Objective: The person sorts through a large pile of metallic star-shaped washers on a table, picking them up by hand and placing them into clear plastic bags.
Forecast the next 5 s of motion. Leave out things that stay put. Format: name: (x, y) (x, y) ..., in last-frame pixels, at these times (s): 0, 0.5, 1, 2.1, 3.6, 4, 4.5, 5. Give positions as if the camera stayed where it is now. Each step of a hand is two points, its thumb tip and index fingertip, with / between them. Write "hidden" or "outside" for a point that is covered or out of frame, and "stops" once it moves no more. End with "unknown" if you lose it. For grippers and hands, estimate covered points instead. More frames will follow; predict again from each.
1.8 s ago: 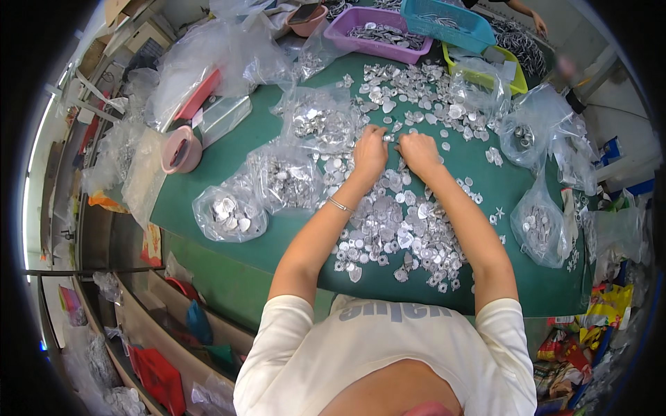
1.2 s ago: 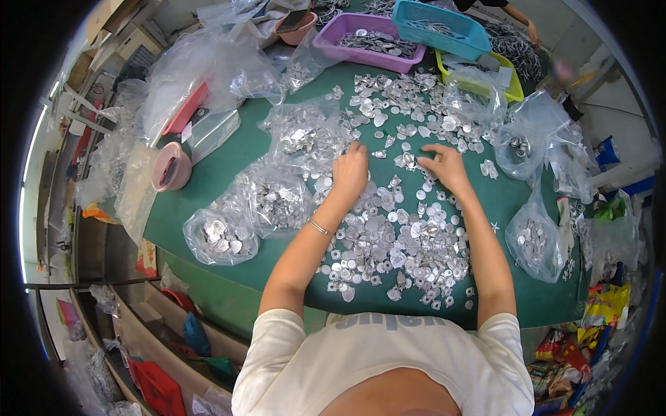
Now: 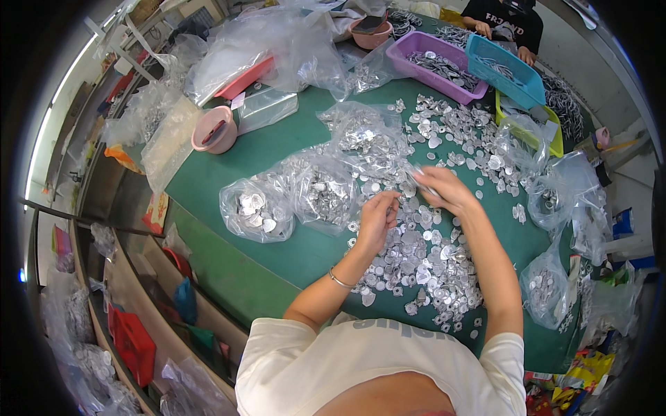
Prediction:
handful of silver metal discs: (390, 210) hidden hidden hidden (396, 270) (394, 279) (245, 202) hidden
left hand: (391, 194)/(399, 196) (376, 190)/(384, 187) (381, 190)/(389, 186) (373, 241)/(380, 240) (398, 250)/(415, 251) (390, 260)/(398, 261) (246, 197)/(234, 187) (382, 258)/(389, 242)
right hand: (417, 173)/(419, 182) (420, 165)/(411, 165) (414, 208)/(419, 204) (420, 229)/(421, 227) (444, 247)/(436, 242) (420, 284)/(418, 277) (438, 273)/(435, 270) (408, 271)/(411, 265)

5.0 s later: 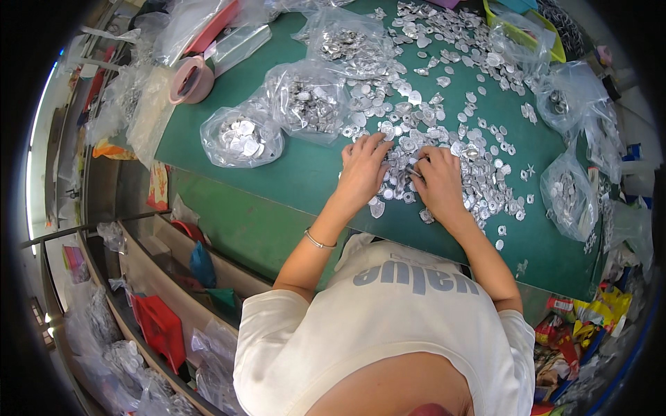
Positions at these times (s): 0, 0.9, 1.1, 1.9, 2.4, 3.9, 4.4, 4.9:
handful of silver metal discs: hidden (377, 139) hidden hidden hidden (389, 147) (418, 171) (402, 159)
left hand: (385, 165)/(390, 146) (398, 141)/(399, 133) (419, 147)/(416, 132) (412, 139)/(411, 155) (442, 178)/(450, 164) (407, 144)/(412, 156) (414, 177)/(416, 164) (411, 169)/(413, 146)
right hand: (417, 176)/(419, 168) (499, 144)/(497, 146) (504, 132)/(498, 131) (521, 180)/(518, 176) (525, 193)/(529, 186) (490, 186)/(486, 184) (431, 187)/(443, 181) (475, 170)/(467, 171)

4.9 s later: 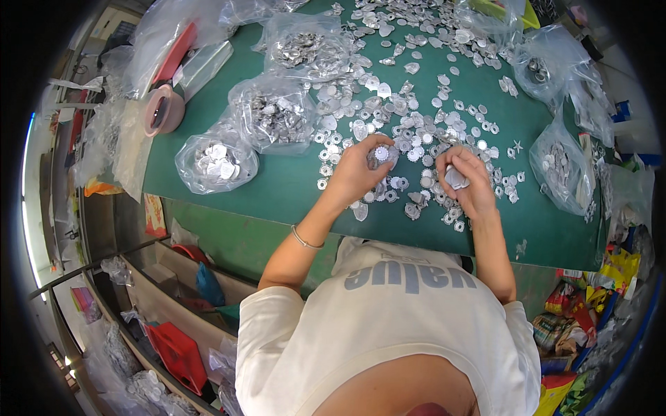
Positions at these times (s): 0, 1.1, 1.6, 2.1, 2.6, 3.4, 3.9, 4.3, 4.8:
handful of silver metal discs: (379, 156) (352, 183) (351, 166) (329, 168) (335, 161) (345, 149) (334, 167) (208, 161) hidden
left hand: (389, 165)/(389, 141) (353, 182)/(358, 154) (357, 153)/(358, 146) (342, 160)/(341, 155) (341, 150)/(337, 137) (333, 127)/(353, 135) (321, 144)/(329, 145) (200, 158)/(203, 148) (217, 172)/(205, 175)
right hand: (456, 157)/(448, 159) (420, 144)/(421, 147) (383, 157)/(389, 145) (419, 124)/(409, 130) (361, 135)/(369, 122) (393, 88)/(380, 97) (361, 146)/(354, 133) (367, 151)/(360, 143) (259, 153)/(269, 165)

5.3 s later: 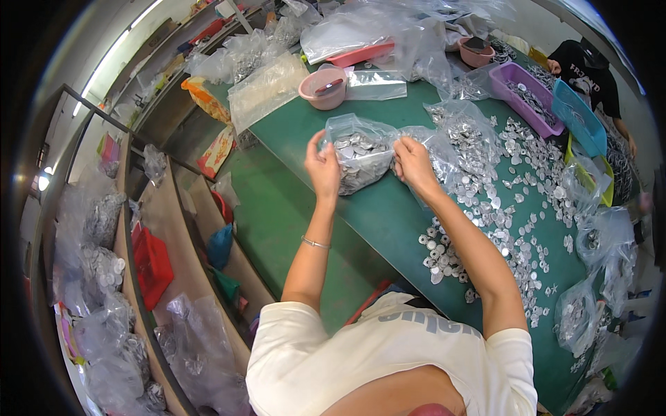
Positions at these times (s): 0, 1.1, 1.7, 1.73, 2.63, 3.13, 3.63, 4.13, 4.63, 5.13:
handful of small silver metal pieces: hidden hidden hidden hidden (462, 244) (496, 260) (497, 272) (506, 265) (503, 264) (500, 263)
left hand: (332, 142)/(323, 131) (325, 112)/(322, 103) (445, 250)/(458, 233) (445, 251)/(457, 233) (464, 237)/(470, 232) (505, 267)/(501, 264) (505, 279)/(506, 274) (515, 260)/(517, 266) (499, 288)/(504, 277) (506, 253)/(507, 261)
right hand: (394, 141)/(398, 156) (464, 290)/(465, 279) (483, 300)/(489, 288) (487, 300)/(493, 288) (523, 306)/(525, 294) (521, 283)/(527, 277) (557, 301)/(553, 289) (533, 293)/(536, 287) (534, 291)/(539, 285) (542, 293)/(540, 287)

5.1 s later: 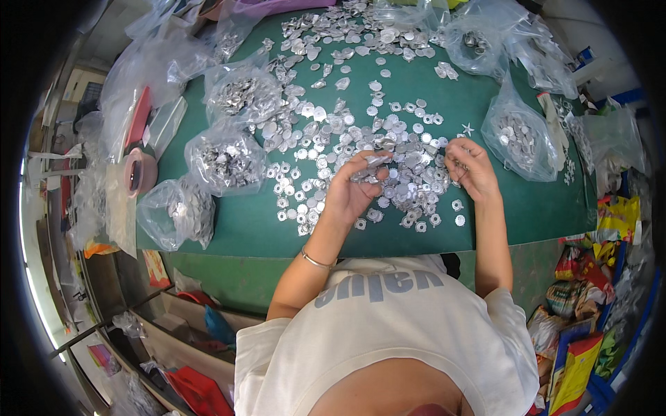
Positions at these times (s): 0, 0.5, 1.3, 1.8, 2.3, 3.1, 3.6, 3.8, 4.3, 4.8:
handful of small silver metal pieces: (368, 171) (365, 172) (360, 174) (389, 200) (385, 204) (374, 209) (371, 206) (371, 206) (367, 204) (352, 191)
left hand: (366, 155)/(374, 161) (388, 179)/(380, 167) (354, 165)/(361, 163) (388, 176)/(406, 179) (380, 181)/(396, 179) (370, 187)/(385, 184) (362, 186)/(380, 180) (360, 186)/(379, 179) (357, 187)/(375, 178) (339, 177)/(352, 162)
right hand: (453, 151)/(446, 145) (465, 151)/(452, 142) (420, 183)/(425, 174) (415, 185)/(413, 176) (410, 180)/(410, 162) (414, 174)/(412, 165) (427, 155)/(418, 160) (424, 154)/(414, 159) (382, 124)/(376, 129) (332, 75)/(327, 79)

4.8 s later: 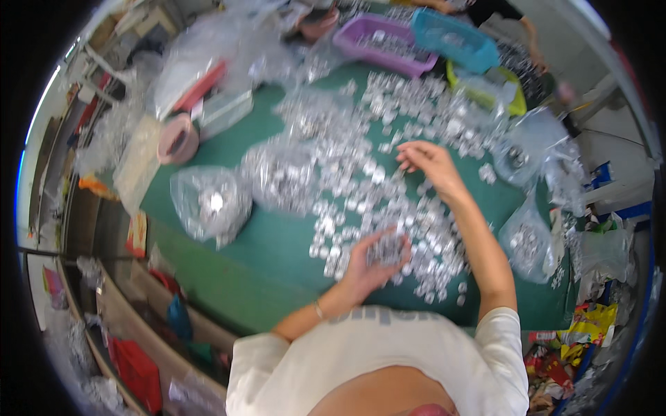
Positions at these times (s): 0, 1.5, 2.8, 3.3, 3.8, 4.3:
left hand: (379, 236)/(392, 226) (293, 185)/(286, 173) (267, 195)/(289, 199) (320, 225)/(320, 210) (349, 246)/(355, 229) (362, 239)/(363, 232)
right hand: (408, 148)/(399, 148) (316, 180)/(325, 165) (325, 142)/(331, 159) (370, 228)/(366, 208) (379, 251)/(373, 239) (423, 238)/(422, 231)

